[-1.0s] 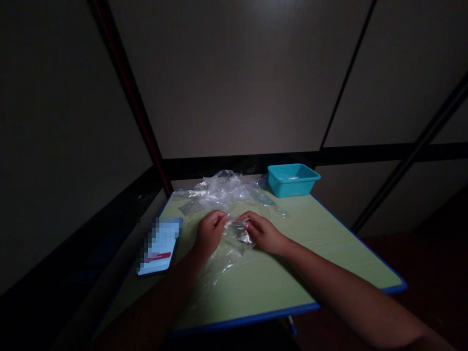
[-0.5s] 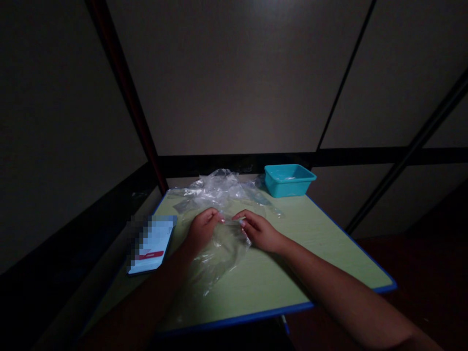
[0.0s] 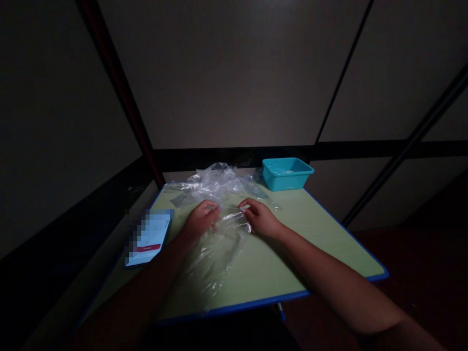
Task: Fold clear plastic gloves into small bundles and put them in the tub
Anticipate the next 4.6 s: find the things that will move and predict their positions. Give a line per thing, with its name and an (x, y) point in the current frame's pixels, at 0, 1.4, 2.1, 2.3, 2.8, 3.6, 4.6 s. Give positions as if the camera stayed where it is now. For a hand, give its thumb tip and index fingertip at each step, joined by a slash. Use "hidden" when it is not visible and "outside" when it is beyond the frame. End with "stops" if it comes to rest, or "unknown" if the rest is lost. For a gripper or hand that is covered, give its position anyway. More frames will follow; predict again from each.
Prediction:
clear plastic glove: (219, 248) (223, 247) (226, 248) (224, 247) (224, 255) (225, 246) (229, 250)
left hand: (222, 210)/(218, 210) (221, 211)/(217, 221) (237, 240)/(243, 220) (220, 216)/(220, 210) (223, 230)/(212, 231) (222, 218)/(222, 208) (230, 247)/(235, 221)
right hand: (241, 210)/(239, 210) (243, 203)/(246, 209) (248, 205)/(248, 197) (238, 220)/(235, 205) (237, 252)/(234, 213) unknown

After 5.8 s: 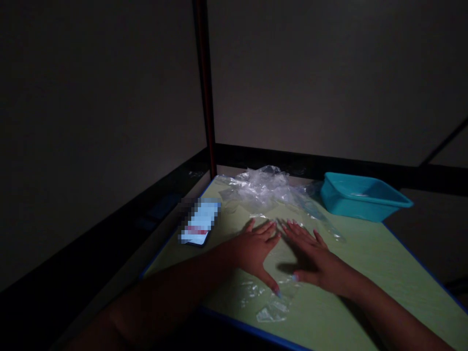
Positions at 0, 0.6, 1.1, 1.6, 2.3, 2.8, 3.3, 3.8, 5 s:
clear plastic glove: (269, 273) (270, 266) (274, 260) (273, 259) (273, 268) (265, 262) (259, 268) (259, 269) (262, 265)
left hand: (279, 293)/(283, 234) (271, 284)/(279, 231) (275, 285)/(280, 228) (268, 288)/(279, 230) (259, 314)/(280, 244) (275, 251)/(281, 224) (268, 256)/(282, 232) (271, 258)/(280, 229) (275, 260)/(279, 228)
right hand: (289, 281)/(282, 230) (289, 283)/(282, 232) (290, 290)/(285, 230) (290, 281)/(286, 229) (299, 299)/(286, 235) (293, 260)/(285, 245) (277, 342)/(254, 298) outside/(263, 317) (279, 348)/(249, 290)

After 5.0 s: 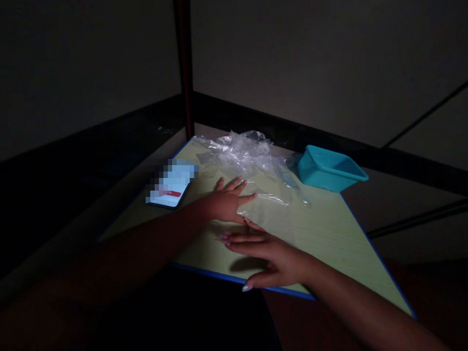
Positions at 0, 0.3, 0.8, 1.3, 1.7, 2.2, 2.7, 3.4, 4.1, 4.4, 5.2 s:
clear plastic glove: (238, 227) (240, 231) (242, 224) (242, 231) (245, 231) (244, 232) (243, 231) (245, 231) (238, 224) (241, 223) (249, 220)
left hand: (249, 223)/(257, 195) (249, 225)/(256, 196) (245, 203)/(251, 192) (243, 224)/(258, 204) (248, 207)/(251, 181) (246, 208)/(254, 198) (245, 219)/(245, 213) (245, 223)/(259, 207) (248, 203)/(259, 190) (258, 203)/(262, 200) (243, 223)/(232, 217)
right hand: (246, 291)/(223, 248) (272, 314)/(233, 282) (277, 195)/(276, 192) (271, 201)/(271, 200) (266, 207)/(266, 206) (269, 209)/(263, 209) (269, 207)/(266, 208) (276, 199)/(272, 197) (258, 281)/(236, 256) (259, 264)/(241, 242) (263, 251)/(262, 235)

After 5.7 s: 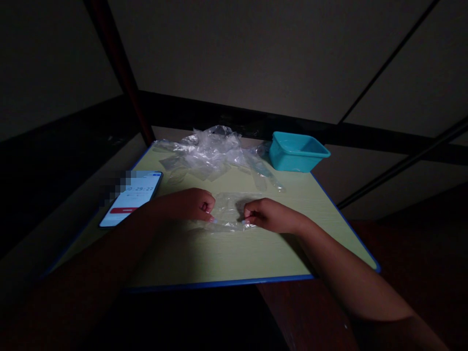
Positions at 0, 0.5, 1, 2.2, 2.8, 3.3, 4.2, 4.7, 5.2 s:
clear plastic glove: (225, 215) (229, 218) (229, 220) (217, 220) (222, 216) (225, 212) (229, 207) (233, 202) (232, 204)
left hand: (213, 221)/(203, 217) (230, 228)/(237, 195) (229, 238)/(236, 198) (212, 172)/(219, 173) (215, 174)/(222, 180) (213, 171)/(224, 182) (212, 218)/(228, 210) (221, 200)/(217, 209) (217, 199)/(210, 206)
right hand: (246, 223)/(250, 226) (245, 209)/(241, 205) (241, 208)/(240, 218) (240, 278)/(221, 259) (239, 274)/(213, 240) (245, 272)/(218, 238) (241, 229)/(227, 222) (256, 214)/(252, 207) (263, 199)/(264, 203)

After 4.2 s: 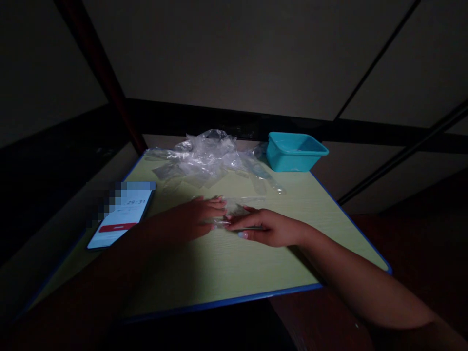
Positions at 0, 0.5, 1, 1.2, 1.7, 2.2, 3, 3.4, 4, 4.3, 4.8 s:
left hand: (211, 227)/(227, 217) (219, 208)/(216, 217) (215, 206)/(207, 215) (217, 202)/(213, 206) (215, 212)/(209, 215) (214, 207)/(206, 215) (214, 208)/(207, 214) (214, 207)/(205, 214) stops
right hand: (242, 238)/(226, 231) (257, 220)/(253, 213) (263, 202)/(265, 207) (261, 201)/(263, 206) (259, 200)/(260, 203) (259, 197)/(262, 201) (263, 196)/(263, 198) (261, 187)/(263, 188) (237, 232)/(239, 198) (233, 237)/(227, 203) (240, 229)/(239, 199)

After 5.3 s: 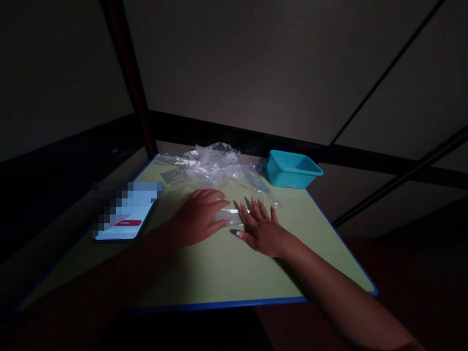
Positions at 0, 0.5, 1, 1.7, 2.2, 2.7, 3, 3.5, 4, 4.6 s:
left hand: (227, 223)/(229, 206) (231, 252)/(234, 219) (233, 253)/(235, 219) (214, 199)/(207, 197) (222, 225)/(224, 202) (214, 196)/(207, 198) (210, 232)/(203, 222) (188, 237)/(183, 229) (199, 212)/(191, 205) (232, 248)/(233, 215)
right hand: (236, 234)/(240, 204) (238, 228)/(241, 202) (235, 229)/(237, 203) (239, 227)/(238, 200) (234, 248)/(234, 215) (236, 234)/(232, 207) stops

